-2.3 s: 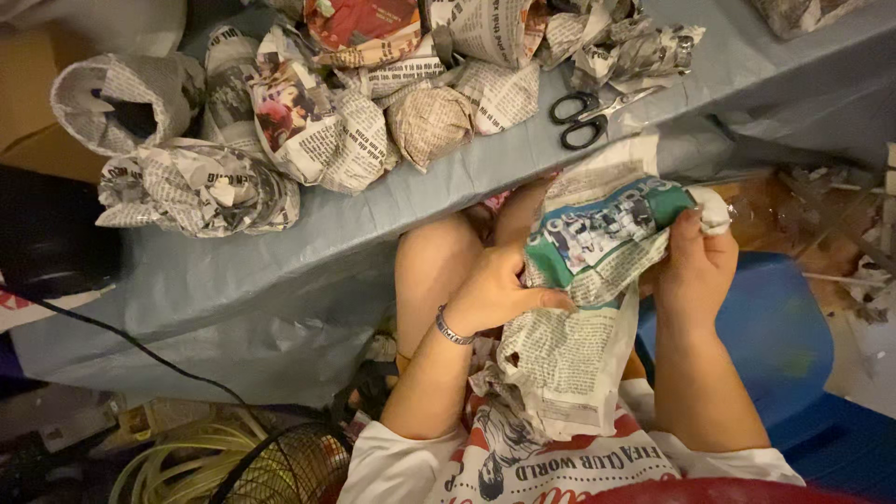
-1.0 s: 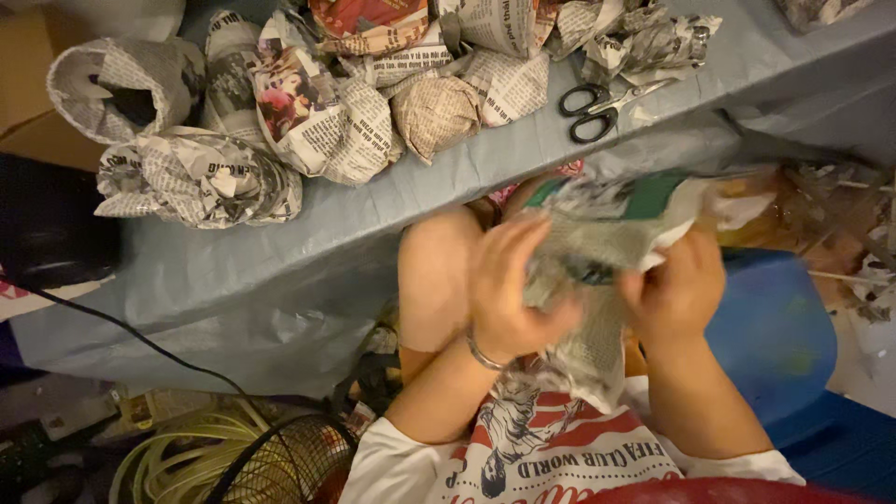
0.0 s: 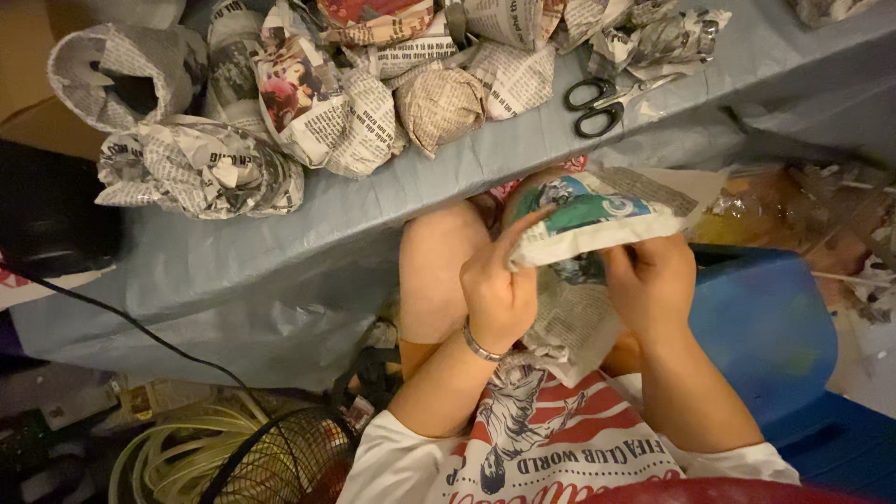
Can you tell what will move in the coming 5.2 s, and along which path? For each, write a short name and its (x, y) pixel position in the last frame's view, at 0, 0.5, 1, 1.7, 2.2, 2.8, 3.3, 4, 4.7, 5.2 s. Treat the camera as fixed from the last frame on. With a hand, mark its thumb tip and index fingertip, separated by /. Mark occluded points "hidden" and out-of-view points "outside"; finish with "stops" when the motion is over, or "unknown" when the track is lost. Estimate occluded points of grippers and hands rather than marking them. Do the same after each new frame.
newspaper sheet with green and blue ad: (588, 245) (553, 254) (535, 245) (574, 280) (585, 298) (604, 309) (583, 313) (604, 264) (576, 292) (574, 327)
left hand: (523, 251)/(536, 215) (474, 222)/(485, 218) (446, 219)/(460, 205) (512, 294)/(514, 270) (474, 311)/(430, 279) (546, 344)/(526, 290) (477, 317)/(468, 283) (492, 301)/(425, 278) (563, 334)/(557, 321) (537, 341)/(531, 333)
right hand: (602, 244)/(607, 231) (604, 248)/(609, 258) (606, 250)/(602, 253) (628, 269)/(626, 239) (682, 292)/(686, 271) (651, 328)/(646, 309) (713, 292)/(702, 274) (670, 273)/(672, 270) (612, 304)/(628, 288) (641, 280)/(643, 272)

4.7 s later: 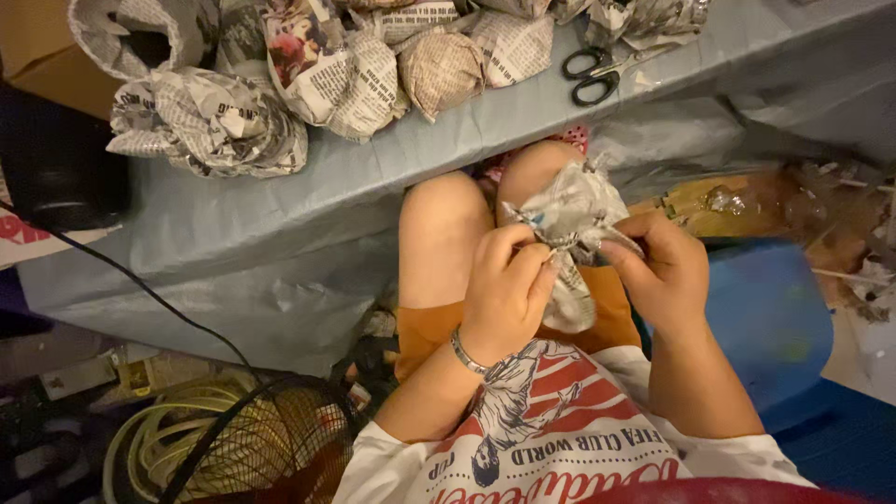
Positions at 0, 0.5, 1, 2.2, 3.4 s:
newspaper sheet with green and blue ad: (567, 231) (564, 267) (546, 263) (520, 218) (448, 269)
torn newspaper piece with headline and green ad: hidden hidden hidden (650, 212) (674, 179)
left hand: (553, 268)/(547, 255) (527, 276)/(522, 269) (489, 259)/(493, 262) (417, 224)/(419, 205) (394, 257)/(406, 256)
right hand: (602, 247)/(618, 230) (631, 224)/(634, 217) (655, 202)/(659, 199) (723, 172)/(721, 173) (797, 150)/(794, 152)

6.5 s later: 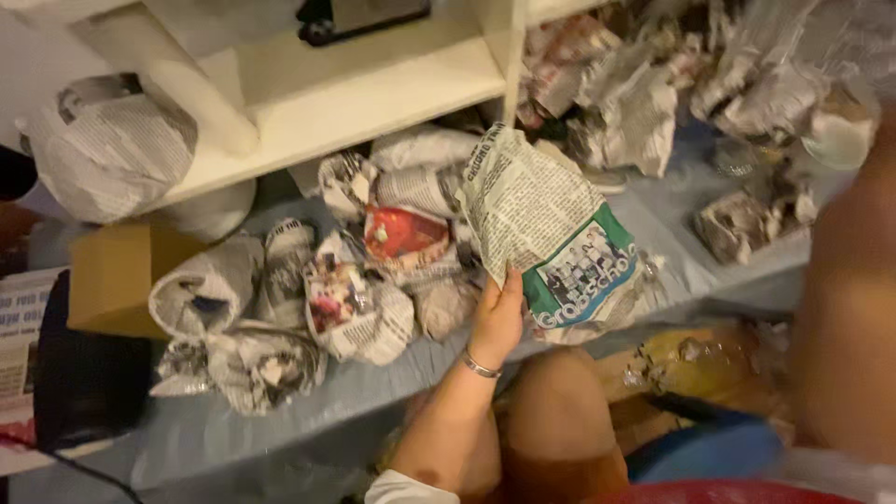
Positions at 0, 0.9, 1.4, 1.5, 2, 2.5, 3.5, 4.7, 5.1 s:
newspaper sheet with green and blue ad: (549, 235) (571, 429) (572, 443) (573, 442) (572, 430) (579, 435) (571, 444) (552, 440) (553, 436)
small clear glass item: hidden (586, 479) (573, 495) (580, 503) hidden hidden hidden hidden hidden
left hand: (514, 272)/(524, 260) outside/(523, 468) outside outside (555, 500)/(564, 486) (568, 482)/(562, 475) (545, 452)/(523, 444) outside/(560, 492) (555, 486)/(546, 484)

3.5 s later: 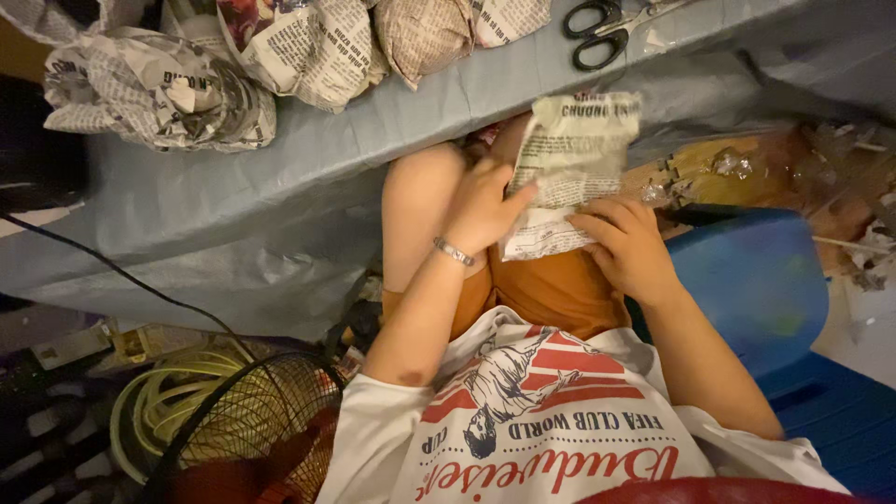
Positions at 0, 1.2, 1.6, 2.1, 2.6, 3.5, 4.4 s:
newspaper sheet with green and blue ad: (567, 179) (544, 168) (545, 167) (551, 169) (560, 187) (554, 184) (566, 166)
left hand: (535, 190)/(512, 187) (553, 248)/(546, 213) (542, 219)/(532, 219) (536, 202)/(518, 200) (544, 229)/(541, 212) (546, 208)/(541, 202) (536, 183)/(533, 166)
right hand: (586, 249)/(573, 218) (582, 237)/(566, 211) (581, 223)/(581, 187) (594, 208)/(586, 183) (608, 198)/(605, 190) (579, 223)/(583, 193) (586, 171)/(595, 144)

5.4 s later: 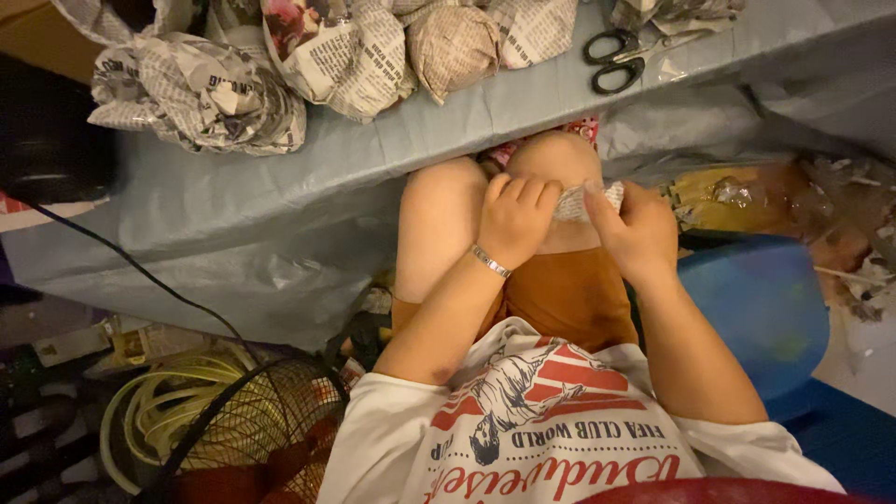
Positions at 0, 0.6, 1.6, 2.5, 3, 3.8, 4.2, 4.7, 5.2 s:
newspaper sheet with green and blue ad: (577, 204) (555, 220) (553, 217) (564, 252) (563, 236) (566, 248) (563, 244) (565, 247) (557, 246)
left hand: (553, 202)/(555, 188) (560, 237)/(557, 205) (563, 238)/(543, 207) (571, 268)/(578, 244) (546, 231)/(546, 223) (544, 226)/(533, 241) (538, 233)/(528, 240) (539, 238)/(522, 255) (526, 211)/(514, 236)
right hand: (592, 196)/(609, 209) (583, 223)/(594, 206) (554, 238)/(563, 215) (574, 260)/(574, 226) (596, 203)/(589, 210) (583, 253)/(592, 230) (590, 227)/(584, 226) (579, 220)/(571, 227) (586, 255)/(584, 231)

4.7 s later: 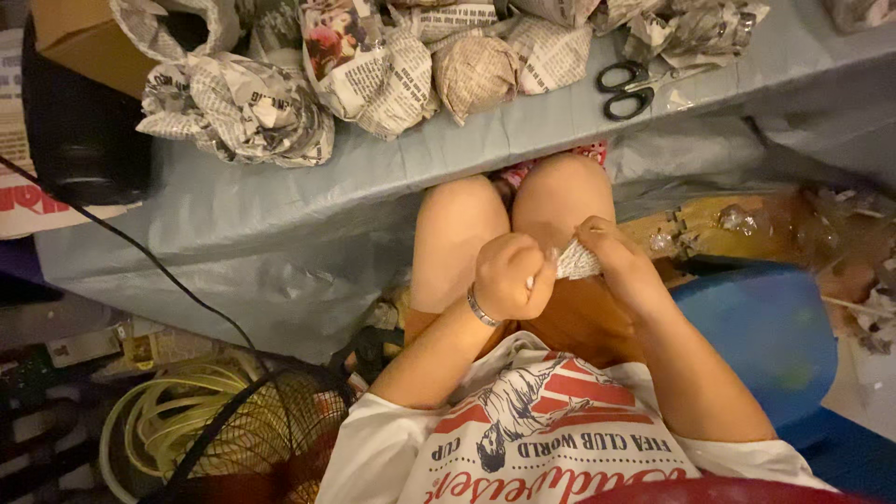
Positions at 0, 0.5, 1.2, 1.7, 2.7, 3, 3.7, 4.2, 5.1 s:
newspaper sheet with green and blue ad: (574, 260) (566, 259) (588, 210) outside outside stops
small crumpled newspaper bundle: (703, 31) (703, 31) (703, 31) (703, 31) (703, 31) (657, 44) (560, 187) (554, 180) (575, 209)
left hand: (549, 250)/(533, 266) (537, 224)/(525, 248) (562, 196)/(551, 187) (587, 173)/(589, 126) (570, 163)/(574, 130) (563, 158)/(569, 131) (556, 172)/(555, 162) (530, 162)/(523, 180) (552, 224)/(551, 200)
right hand: (587, 235)/(579, 242) (593, 269)/(592, 245) (629, 184)/(618, 192) outside (603, 62)/outside (649, 80)/(680, 31) (591, 225)/(590, 195) (593, 172)/(579, 174) (587, 190)/(570, 198)

